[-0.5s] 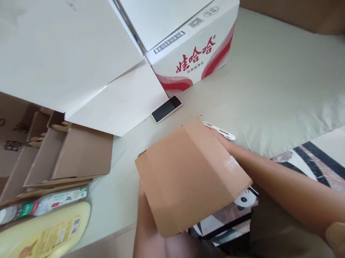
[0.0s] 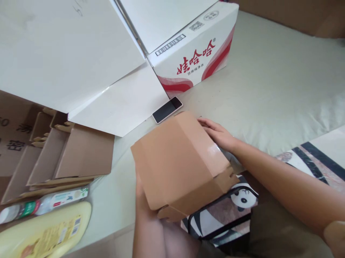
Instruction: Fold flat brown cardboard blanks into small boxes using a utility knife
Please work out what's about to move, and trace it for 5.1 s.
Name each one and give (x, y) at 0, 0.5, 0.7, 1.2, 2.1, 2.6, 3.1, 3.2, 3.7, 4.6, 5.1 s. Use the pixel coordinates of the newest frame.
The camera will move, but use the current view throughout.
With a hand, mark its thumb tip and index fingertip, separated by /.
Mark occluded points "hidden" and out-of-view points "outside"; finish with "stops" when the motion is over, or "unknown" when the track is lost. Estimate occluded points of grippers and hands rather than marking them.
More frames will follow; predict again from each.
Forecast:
small brown cardboard box with tape: (181, 163) (162, 146) (160, 143) (162, 144) (163, 139) (164, 139) (168, 140) (166, 139) stops

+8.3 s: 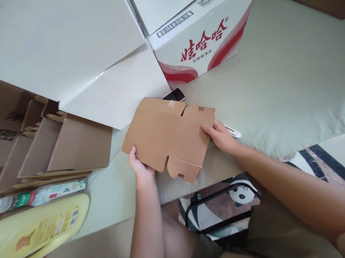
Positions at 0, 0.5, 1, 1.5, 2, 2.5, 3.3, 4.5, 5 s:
small brown cardboard box with tape: (169, 136) (169, 137) (168, 137) (172, 136) (176, 139) (143, 119) (152, 119) (156, 120) (181, 120)
white utility knife: (233, 131) (233, 131) (233, 131) (233, 131) (222, 127) (213, 123) (192, 137) (210, 128) (229, 124)
left hand: (134, 146)/(138, 141) (134, 146)/(138, 141) (134, 147)/(138, 142) (133, 147)/(131, 143) (137, 152)/(136, 148) (123, 150)/(120, 149) (134, 149)/(131, 147) (130, 151)/(129, 147) (147, 149)/(144, 139)
right hand: (201, 125)/(195, 122) (201, 126)/(196, 122) (201, 126)/(196, 122) (206, 125)/(202, 121) (209, 120)/(203, 117) (216, 129)/(217, 128) (193, 140)/(196, 147) (215, 130)/(211, 128) unknown

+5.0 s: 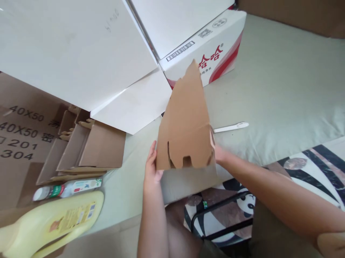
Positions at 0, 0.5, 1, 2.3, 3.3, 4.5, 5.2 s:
small brown cardboard box with tape: (186, 125) (162, 128) (154, 131) outside hidden hidden hidden
white utility knife: (230, 128) (230, 128) (230, 128) (230, 128) (179, 139) (175, 160) (177, 156)
left hand: (157, 150)/(154, 142) (174, 165)/(166, 143) (157, 158)/(161, 149) (173, 151)/(173, 162) (120, 187)/(128, 199) (119, 189)/(138, 175) (131, 163)/(122, 154)

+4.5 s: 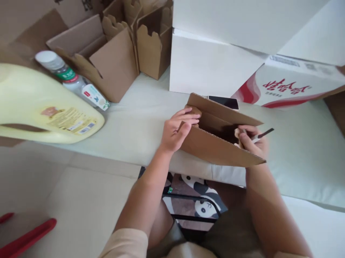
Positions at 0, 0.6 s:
white utility knife: (258, 138) (267, 139)
left hand: (191, 123)/(202, 125) (195, 110)/(188, 95)
right hand: (239, 132)/(238, 128) (245, 137)/(244, 130)

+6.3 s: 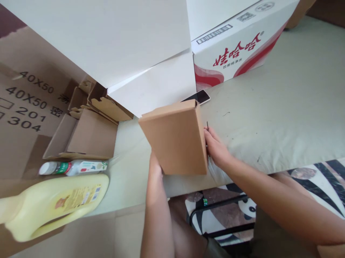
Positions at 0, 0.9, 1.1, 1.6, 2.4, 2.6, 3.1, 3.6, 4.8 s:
white utility knife: (208, 129) (208, 130) (208, 130) (211, 139) (205, 139) (204, 140) (204, 140) (204, 140) (200, 144)
small brown cardboard box: (175, 138) (177, 134) (175, 133) (165, 130) (169, 132) (170, 133) (171, 132) (171, 133) (169, 134)
right hand: (202, 128)/(199, 133) (202, 129)/(202, 135) (201, 130)/(200, 135) (209, 128)/(205, 129) (200, 131)/(200, 144) (200, 132)/(200, 145) (199, 132)/(201, 145) (199, 132)/(201, 145) (194, 137)/(202, 153)

